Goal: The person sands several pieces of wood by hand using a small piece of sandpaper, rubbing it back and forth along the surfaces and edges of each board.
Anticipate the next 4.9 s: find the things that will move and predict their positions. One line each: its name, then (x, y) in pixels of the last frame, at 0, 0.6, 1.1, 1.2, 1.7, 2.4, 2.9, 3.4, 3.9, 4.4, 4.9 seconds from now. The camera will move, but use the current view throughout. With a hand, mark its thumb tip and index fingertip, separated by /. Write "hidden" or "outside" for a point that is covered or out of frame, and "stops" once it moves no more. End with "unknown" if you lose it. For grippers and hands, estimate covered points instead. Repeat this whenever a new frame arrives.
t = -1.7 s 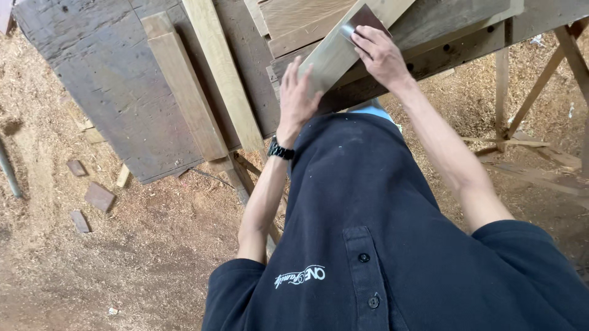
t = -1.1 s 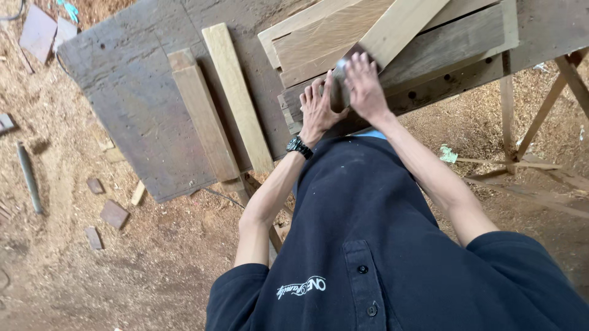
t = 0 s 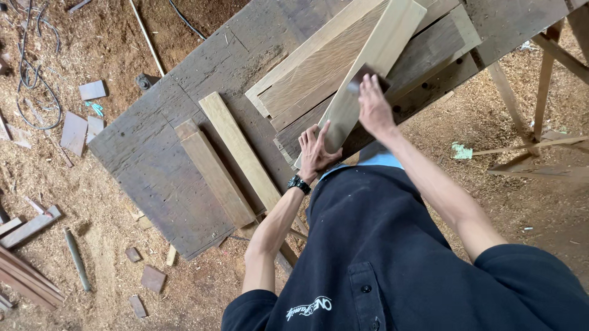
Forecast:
small dark brown sandpaper piece: (368, 81) (384, 72) (426, 34) (418, 44) (365, 86) (360, 90) (368, 75) (359, 96) (360, 93) (374, 75) (388, 42)
pale flat wooden board: (361, 87) (383, 80) (378, 82) (375, 87) (380, 81) (378, 65) (378, 69) (374, 74) (374, 69) stops
left hand: (341, 151)/(327, 120) (351, 138)/(340, 101) (345, 146)/(340, 109) (343, 150)/(338, 114) (339, 150)/(335, 116) (351, 134)/(340, 100) (353, 129)/(340, 92) stops
right hand: (360, 96)/(360, 82) (373, 87)/(378, 71) (412, 55)/(416, 40) (405, 56)/(412, 40) (369, 99)/(361, 84) (358, 112)/(357, 92) (364, 98)/(363, 77) (360, 114)/(357, 96) (356, 114)/(356, 93) (373, 96)/(368, 74) (376, 64)/(378, 39)

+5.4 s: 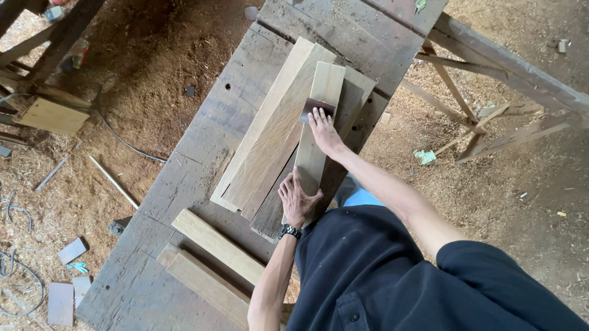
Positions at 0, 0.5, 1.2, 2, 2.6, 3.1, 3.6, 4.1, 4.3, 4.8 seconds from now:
small dark brown sandpaper piece: (317, 111) (310, 126) (315, 113) (317, 150) (323, 145) (325, 123) (332, 114) (327, 155) (329, 131) (323, 143)
pale flat wooden board: (314, 143) (317, 140) (318, 139) (318, 134) (325, 132) (323, 136) stops
left hand: (321, 192)/(292, 166) (324, 191)/(295, 164) (325, 189)/(293, 163) (330, 187)/(294, 161) (330, 188)/(298, 161) (332, 185)/(299, 160) (332, 190)/(300, 166) stops
right hand: (317, 130)/(310, 114) (315, 140)/(304, 126) (316, 130)/(308, 113) (320, 167)/(311, 150) (328, 165)/(318, 148) (327, 140)/(319, 123) (339, 131)/(324, 118) (337, 168)/(321, 156) (334, 148)/(324, 136) (324, 156)/(319, 146)

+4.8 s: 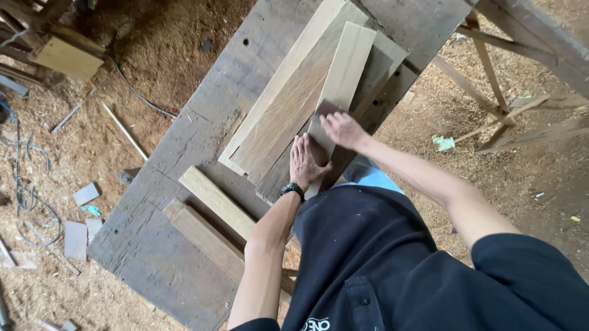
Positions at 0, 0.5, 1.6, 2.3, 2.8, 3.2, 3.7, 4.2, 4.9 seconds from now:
small dark brown sandpaper piece: (328, 114) (330, 121) (334, 83) (335, 86) (334, 87) (352, 53) (367, 48) (357, 73) (366, 61)
pale flat wooden board: (332, 109) (334, 112) (333, 97) stops
left hand: (332, 165)/(304, 134) (332, 167)/(309, 133) (329, 119)/(326, 99) stops
right hand: (327, 127)/(323, 117) (329, 134)/(324, 123) (330, 94)/(329, 88) (336, 97)/(340, 102) (329, 101)/(330, 100) (344, 63)/(346, 67) (355, 52)/(356, 57) (349, 82)/(350, 89) (358, 66)/(359, 72)

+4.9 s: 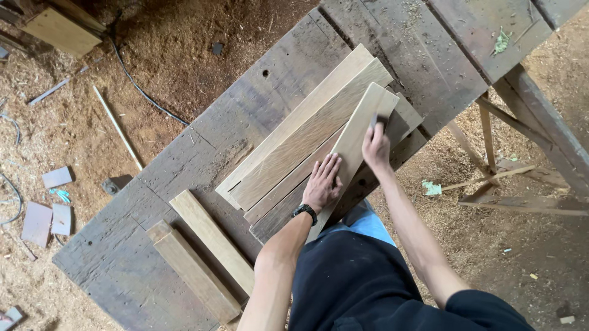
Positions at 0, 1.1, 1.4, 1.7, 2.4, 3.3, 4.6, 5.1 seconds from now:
small dark brown sandpaper piece: (378, 123) (364, 136) (399, 98) (376, 129) (398, 103) (378, 118) (353, 129) (380, 96)
right hand: (370, 127)/(370, 132) (359, 148)/(362, 151) (391, 108)/(395, 102) (371, 139)/(373, 142) (390, 111)/(392, 113) (371, 126)/(371, 131) (350, 141)/(353, 144) (371, 108)/(373, 109)

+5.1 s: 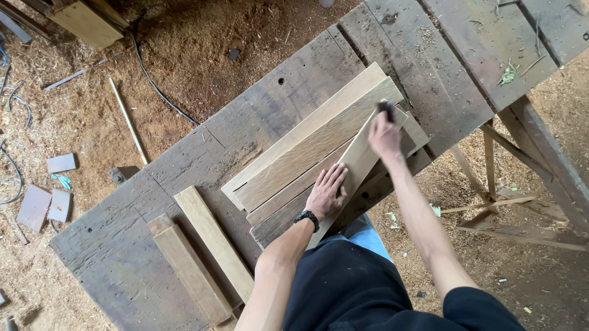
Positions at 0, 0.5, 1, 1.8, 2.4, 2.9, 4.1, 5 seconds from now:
small dark brown sandpaper piece: (386, 110) (393, 102) (378, 101) (371, 108) (382, 118) (377, 133) (377, 155) (388, 124)
right hand: (376, 121)/(378, 123) (382, 112)/(383, 115) (372, 114)/(374, 115) (365, 119)/(366, 123) (377, 131)/(379, 119) (361, 140)/(366, 134) (365, 161)/(379, 155) (379, 140)/(369, 130)

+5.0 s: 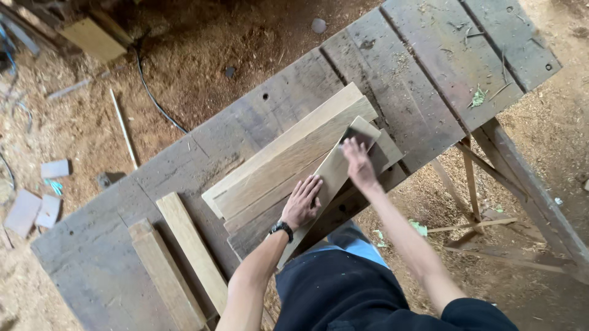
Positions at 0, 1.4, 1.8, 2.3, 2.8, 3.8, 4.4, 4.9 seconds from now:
small dark brown sandpaper piece: (357, 140) (347, 144) (344, 133) (363, 130) (355, 139) (338, 165) (339, 159) (327, 170)
pale flat wooden board: (322, 188) (312, 185) (311, 182) (322, 184) (327, 177) (328, 178) (330, 179) (327, 175)
left hand: (317, 200)/(321, 180) (310, 191)/(314, 172) (310, 188)/(312, 169) (317, 192)/(319, 175) (318, 187)/(321, 171) (318, 183)/(314, 167) (313, 187)/(311, 170) (310, 210)/(313, 199)
right hand: (350, 155)/(340, 145) (345, 156)/(335, 146) (338, 146)/(328, 132) (351, 142)/(348, 128) (347, 152)/(342, 142) (337, 178)/(327, 169) (339, 171)/(326, 162) (324, 188)/(315, 177)

